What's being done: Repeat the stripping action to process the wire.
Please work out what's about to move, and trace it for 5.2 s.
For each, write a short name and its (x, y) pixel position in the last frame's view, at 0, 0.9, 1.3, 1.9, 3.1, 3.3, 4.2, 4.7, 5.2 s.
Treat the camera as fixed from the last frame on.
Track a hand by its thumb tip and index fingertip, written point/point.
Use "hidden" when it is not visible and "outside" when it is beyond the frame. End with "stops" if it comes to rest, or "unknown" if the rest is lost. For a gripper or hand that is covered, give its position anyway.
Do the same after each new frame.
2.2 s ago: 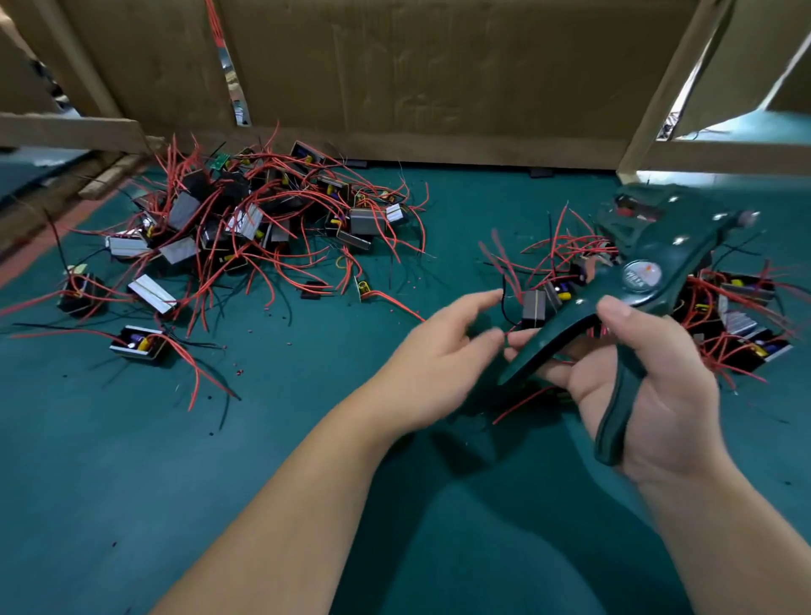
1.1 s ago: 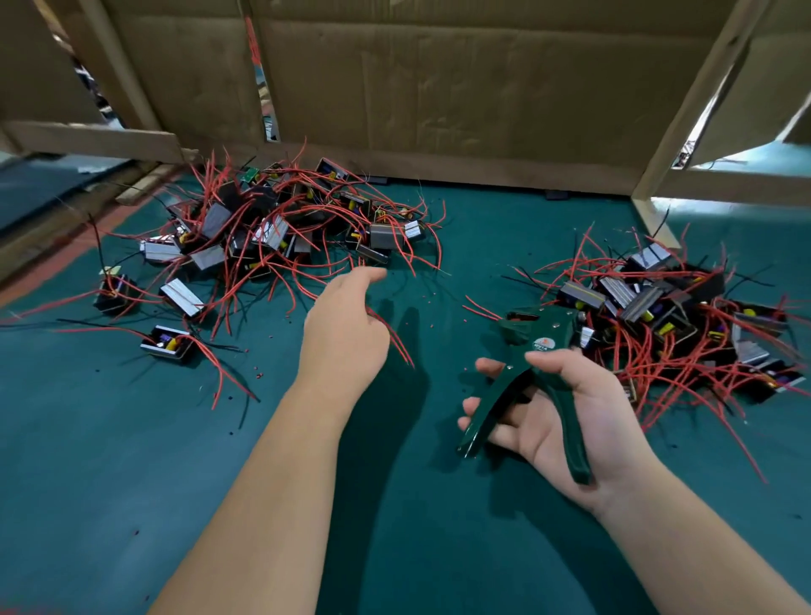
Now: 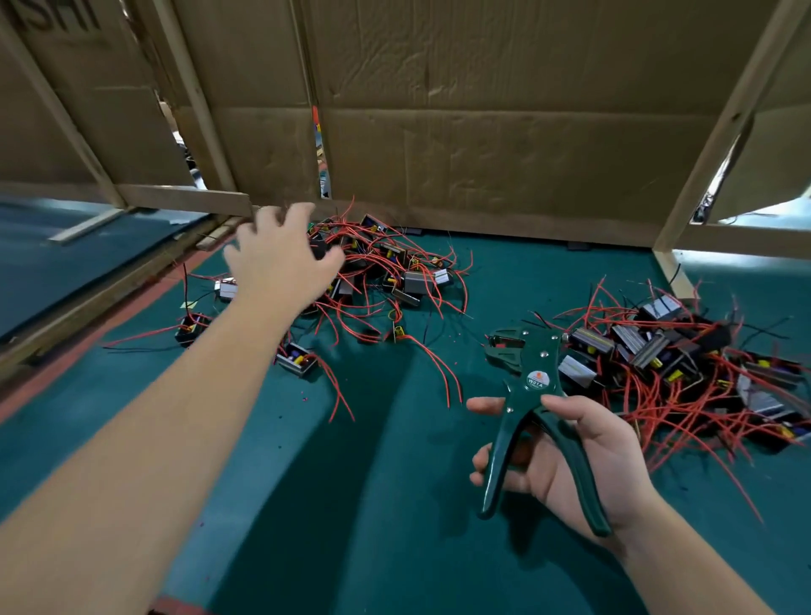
green wire stripper: (536, 391) (526, 393) (517, 399) (522, 394) (516, 400) (514, 401) (519, 399) (576, 373) (563, 376)
tangled bunch of wired modules: (317, 260) (303, 238) (300, 301) (292, 330) stops
black module with red wires: hidden hidden hidden hidden hidden hidden (352, 294) (475, 315) (506, 378)
left hand: (338, 245)/(304, 207) (290, 227)/(291, 192) (279, 305)/(318, 263) (415, 280)/(460, 245) (331, 302)/(358, 256) (316, 319)/(368, 297) (328, 290)/(325, 284) (445, 335)/(469, 309) (457, 335)/(480, 330)
right hand: (539, 415)/(470, 407) (518, 421)/(503, 394) (516, 428)/(491, 396) (525, 424)/(493, 389) (518, 420)/(486, 396) (519, 424)/(486, 397) (522, 420)/(486, 392) (593, 378)/(511, 341) (580, 396)/(490, 354)

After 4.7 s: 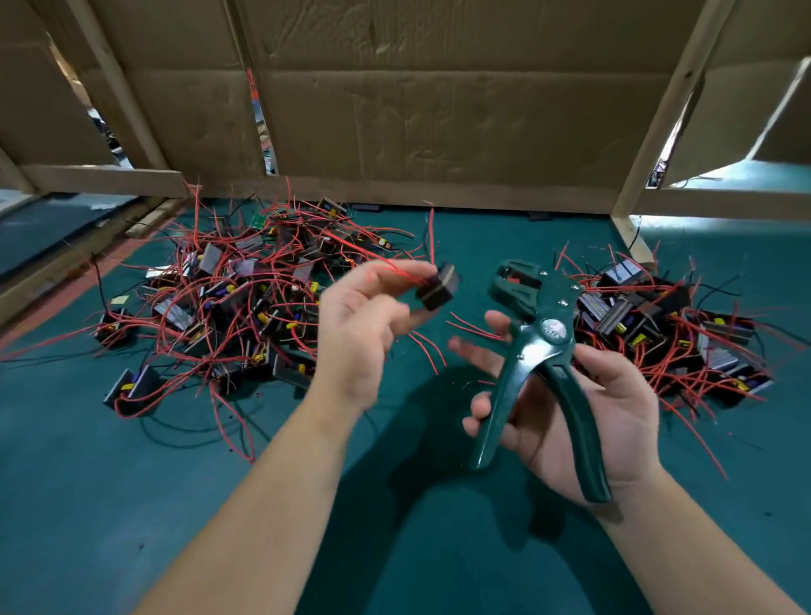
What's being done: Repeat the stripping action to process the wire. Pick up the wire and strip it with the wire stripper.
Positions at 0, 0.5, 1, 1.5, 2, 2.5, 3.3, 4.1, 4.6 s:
green wire stripper: (547, 342) (534, 347) (500, 366) (539, 350) (533, 350) (533, 349) (542, 347) (501, 380) (501, 382)
black module with red wires: (437, 288) (473, 354) (416, 362) (404, 388) (392, 412) (381, 434) (395, 391) hidden hidden
left hand: (406, 312)/(431, 282) (420, 312)/(444, 304) (402, 293)/(421, 294) (457, 340)/(451, 352) (445, 328)/(446, 344) (455, 351)/(453, 360) (423, 320)/(420, 329) (433, 325)/(438, 330) (429, 326)/(429, 334)
right hand: (566, 346)/(478, 313) (554, 367)/(456, 329) (501, 401)/(434, 353) (540, 375)/(464, 340) (523, 377)/(461, 342) (524, 379)/(467, 340) (543, 372)/(472, 329) (476, 402)/(451, 424) (478, 393)/(456, 428)

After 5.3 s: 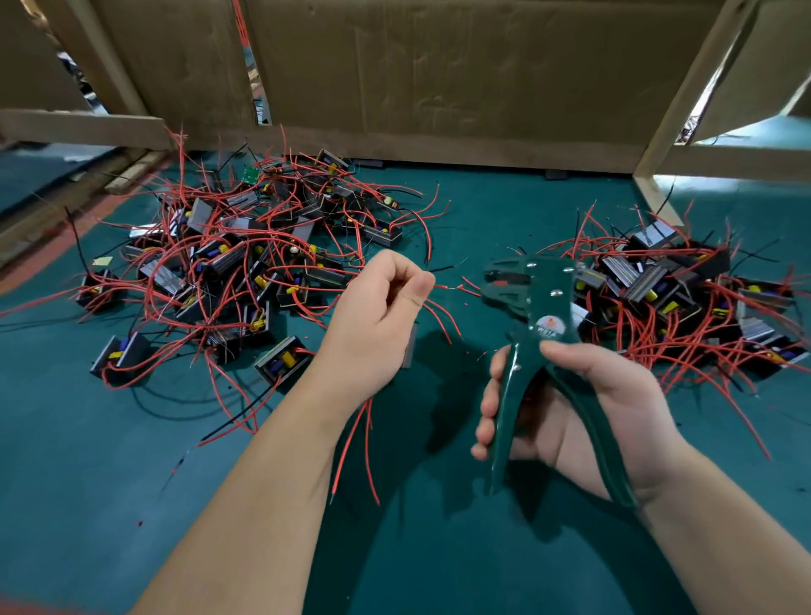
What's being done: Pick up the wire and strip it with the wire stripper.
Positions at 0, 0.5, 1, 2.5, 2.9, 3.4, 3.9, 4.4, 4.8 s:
green wire stripper: (546, 339) (525, 358) (527, 359) (587, 314) (594, 310) (506, 362) (542, 327) (603, 307) (558, 321)
black module with red wires: (408, 349) hidden hidden hidden hidden (619, 266) stops
black module with red wires: hidden hidden hidden hidden (413, 335) (404, 344) (446, 345) (441, 376) (438, 400)
left hand: (425, 270)/(423, 292) (445, 273)/(447, 291) (432, 258)/(440, 282) (378, 337)/(414, 234) (408, 250)/(425, 275) (367, 258)/(391, 278) (429, 313)/(459, 256) (465, 318)/(473, 339) (480, 334)/(504, 345)
right hand: (542, 355)/(487, 378) (506, 393)/(459, 400) (491, 347)/(479, 407) (559, 317)/(534, 269) (577, 317)/(524, 273) (516, 377)/(407, 383) (554, 335)/(458, 327) (631, 304)/(536, 291) (579, 327)/(472, 316)

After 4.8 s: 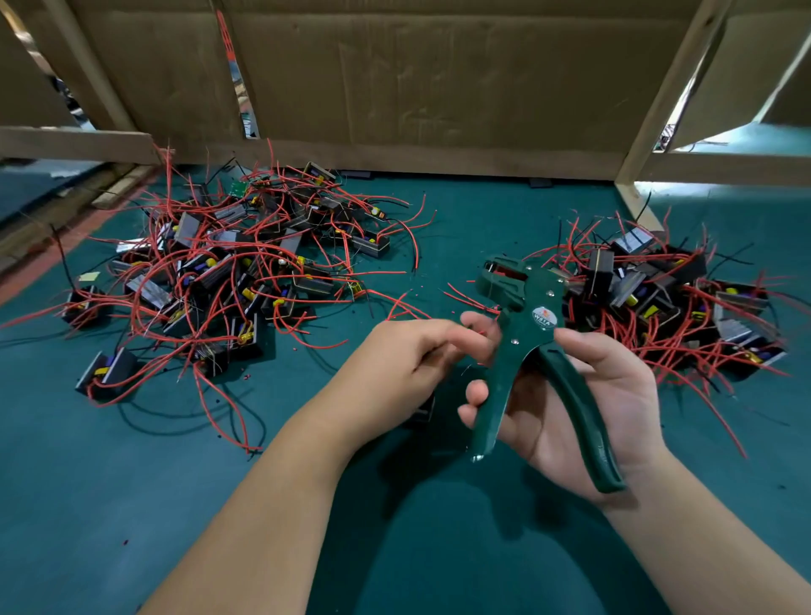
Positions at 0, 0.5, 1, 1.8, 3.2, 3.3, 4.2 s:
green wire stripper: (537, 330) (571, 319) (543, 332) (519, 359) (504, 365) (505, 365) (504, 354)
black module with red wires: (423, 410) hidden hidden hidden hidden hidden (395, 353)
left hand: (465, 342)/(488, 353) (454, 315)/(453, 325) (432, 290)/(432, 302) (432, 301)/(434, 310) (427, 293)/(432, 298) (427, 292)/(432, 297) (391, 273)/(404, 281)
right hand: (556, 335)/(455, 326) (595, 322)/(505, 299) (543, 339)/(481, 334) (502, 365)/(467, 403) (489, 389)/(444, 402) (484, 391)/(446, 406) (515, 319)/(421, 347)

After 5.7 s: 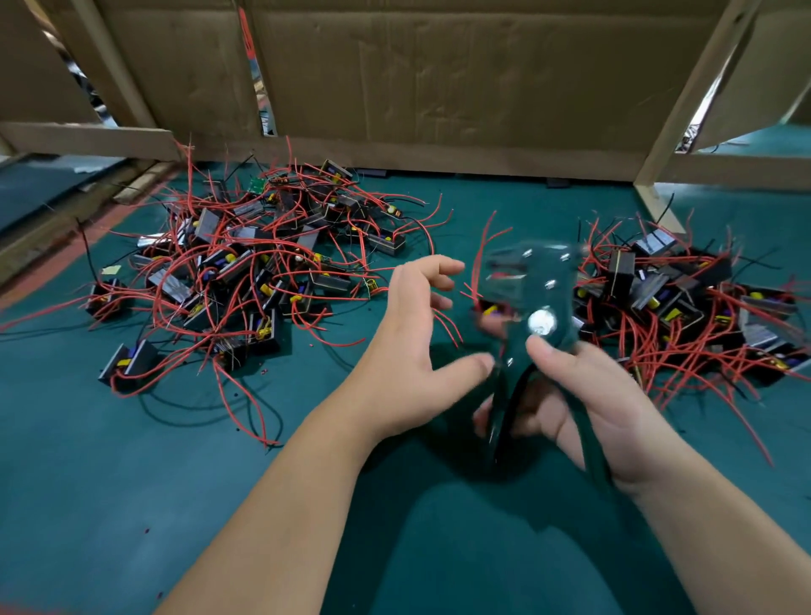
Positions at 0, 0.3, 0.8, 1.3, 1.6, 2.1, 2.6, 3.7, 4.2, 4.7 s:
green wire stripper: (537, 334) (626, 301) (613, 306) (593, 317) (561, 330) (569, 322) (562, 324) (565, 328) (529, 357) (533, 355)
black module with red wires: (490, 317) (531, 302) (599, 275) (669, 248) stops
black module with red wires: (333, 285) (328, 285) (320, 285) (352, 260) (441, 285) (490, 362) hidden (426, 360) (424, 364) (427, 344)
left hand: (491, 354)/(465, 271) (410, 314)/(397, 278) (345, 315)/(347, 268) (368, 247)/(318, 223) (394, 270)/(402, 253) (490, 317)/(449, 345) (502, 365)/(497, 326) (453, 290)/(459, 302) (447, 293)/(450, 308) (458, 288)/(459, 294)
right hand: (523, 349)/(474, 323) (604, 304)/(596, 290) (597, 323)/(601, 260) (579, 346)/(523, 320) (577, 329)/(481, 311) (593, 340)/(483, 309) (581, 348)/(475, 308) (530, 362)/(486, 316) (489, 396)/(451, 349) (517, 393)/(468, 386)

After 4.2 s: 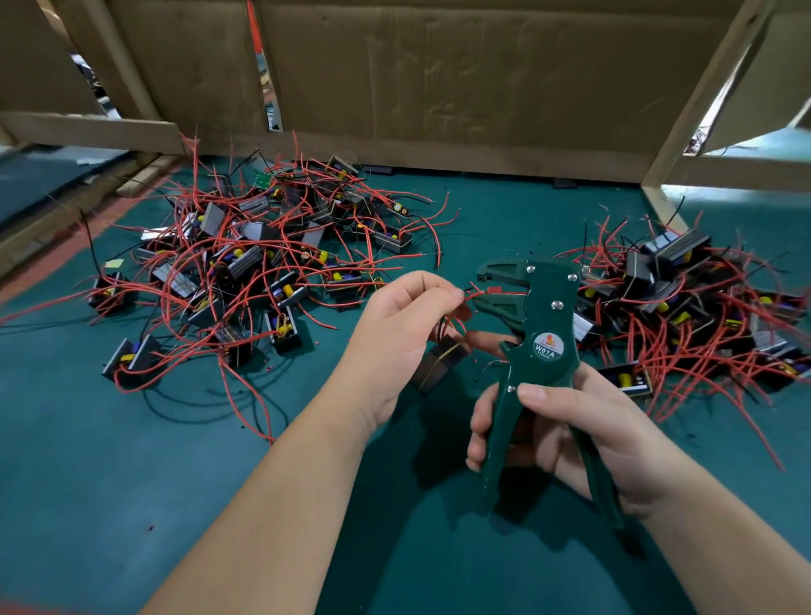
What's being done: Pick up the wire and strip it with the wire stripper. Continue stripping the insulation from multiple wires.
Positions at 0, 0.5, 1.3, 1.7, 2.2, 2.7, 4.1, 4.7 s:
green wire stripper: (544, 359) (550, 356) (549, 364) (555, 356) (560, 348) (539, 365) (557, 337) (633, 309)
black module with red wires: (440, 364) (443, 343) hidden hidden hidden hidden (488, 352) hidden
left hand: (459, 292)/(463, 308) (471, 288)/(472, 294) (459, 295)/(464, 294) (464, 306)/(469, 294) (436, 280)/(437, 296) (465, 281)/(460, 305) (508, 312)/(507, 287) (370, 318)/(406, 273)
right hand: (503, 398)/(462, 349) (535, 395)/(481, 387) (540, 362)/(491, 407) (512, 344)/(507, 403) (540, 352)/(499, 375) (511, 382)/(472, 397) (593, 296)/(492, 332) (602, 304)/(595, 281)

